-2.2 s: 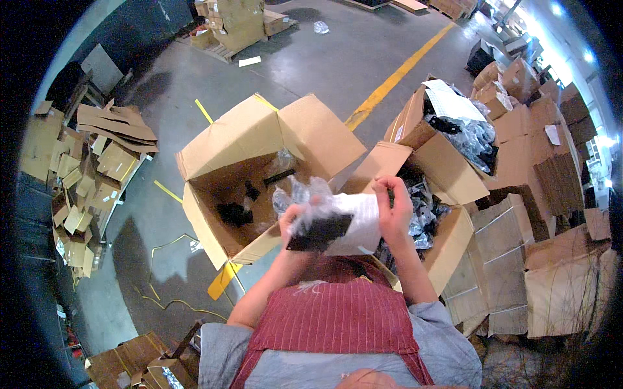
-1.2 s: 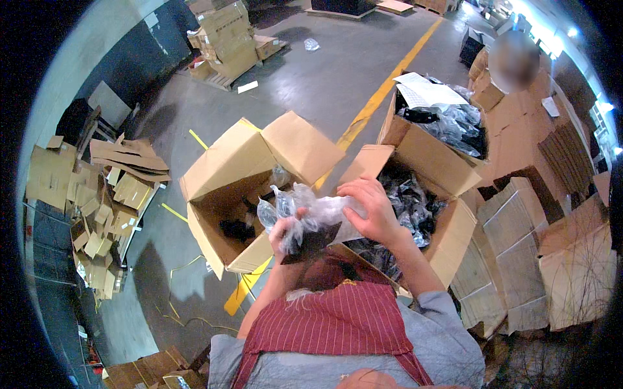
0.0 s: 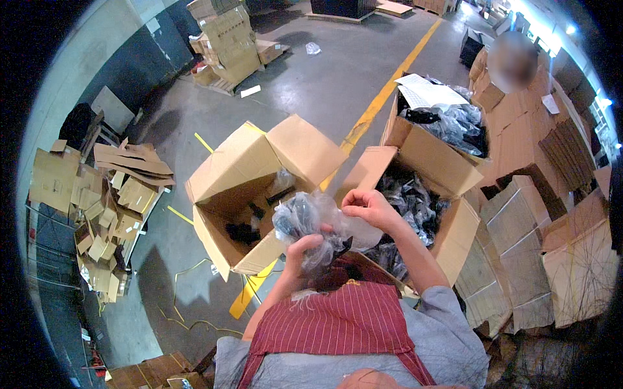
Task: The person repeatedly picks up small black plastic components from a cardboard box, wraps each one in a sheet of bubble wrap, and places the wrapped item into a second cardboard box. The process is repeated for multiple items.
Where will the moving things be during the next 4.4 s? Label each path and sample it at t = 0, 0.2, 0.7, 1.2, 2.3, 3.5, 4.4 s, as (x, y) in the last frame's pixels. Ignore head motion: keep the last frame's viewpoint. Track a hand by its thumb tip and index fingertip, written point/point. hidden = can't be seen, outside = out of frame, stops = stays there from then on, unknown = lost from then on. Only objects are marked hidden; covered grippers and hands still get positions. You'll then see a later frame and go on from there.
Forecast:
white sheet of small stickers: (359, 230) (361, 233) (352, 197) (369, 206) (361, 222) (357, 219) (357, 205)
left hand: (315, 239)/(328, 229) (318, 240)/(329, 230) (290, 209)/(305, 200) (301, 209)/(318, 200) (324, 227)/(332, 218) (310, 217)/(323, 209) (307, 217)/(318, 207)
right hand: (344, 210)/(346, 210) (347, 208)/(347, 208) (343, 220)/(344, 217) (332, 217)/(333, 214) (357, 207)/(357, 200) (363, 201)/(365, 197) (332, 241)/(329, 239)

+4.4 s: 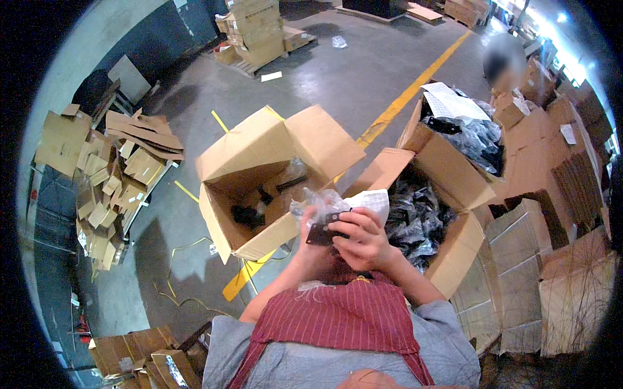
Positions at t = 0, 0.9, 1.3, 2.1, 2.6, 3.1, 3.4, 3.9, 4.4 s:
bunch of black parts in clear plastic bags: (323, 218) (338, 217) (336, 218) (338, 219) (339, 220) (342, 219) (329, 222) (324, 218) (317, 216)
white sheet of small stickers: (370, 204) (380, 231) (378, 231) (380, 231) (380, 229) (382, 229) (371, 218) (365, 200) (360, 202)
left hand: (318, 210)/(330, 201) (349, 234)/(353, 223) (346, 233)/(351, 224) (346, 236)/(351, 227) (348, 236)/(352, 225) (351, 236)/(354, 226) (319, 210)/(335, 204) (300, 205)/(317, 199) (287, 206)/(306, 197)
right hand: (341, 238)/(340, 236) (376, 214)/(378, 209) (375, 208)/(378, 204) (372, 209)/(373, 206) (370, 209)/(371, 207) (374, 207)/(375, 206) (382, 197)/(385, 195) (343, 238)/(344, 233) (333, 253)/(328, 245)

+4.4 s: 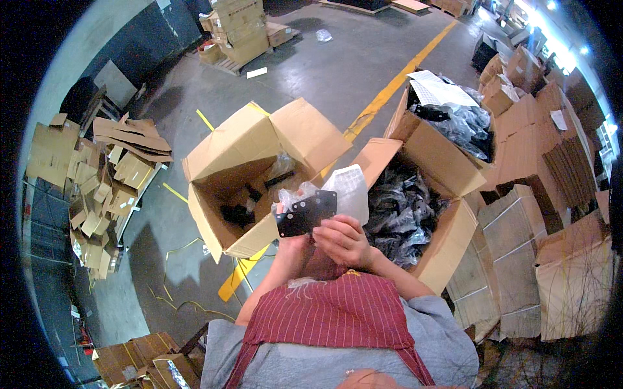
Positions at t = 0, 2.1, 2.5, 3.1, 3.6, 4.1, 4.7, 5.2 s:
bunch of black parts in clear plastic bags: (305, 210) (327, 214) (377, 207) (385, 220) hidden hidden hidden hidden
white sheet of small stickers: (349, 194) (378, 217) (453, 258) (439, 253) (336, 209) (324, 192) (337, 183) (338, 182)
small black plastic component: (237, 215) (237, 215) (237, 215) (237, 215) (237, 215) (237, 215) (242, 223) (260, 234)
left hand: (275, 201)/(294, 191) (335, 210)/(333, 198) (376, 196)/(384, 200) (367, 236)/(370, 200) (329, 213)/(326, 188) (221, 207)/(218, 196) (249, 220)/(243, 213) (259, 238)/(256, 234)
right hand: (323, 246)/(317, 239) (395, 215)/(397, 200) (470, 271)/(474, 264) (445, 264)/(460, 252) (352, 216)/(354, 202) (338, 176)/(347, 163) (351, 169)/(356, 161) (352, 167)/(357, 159)

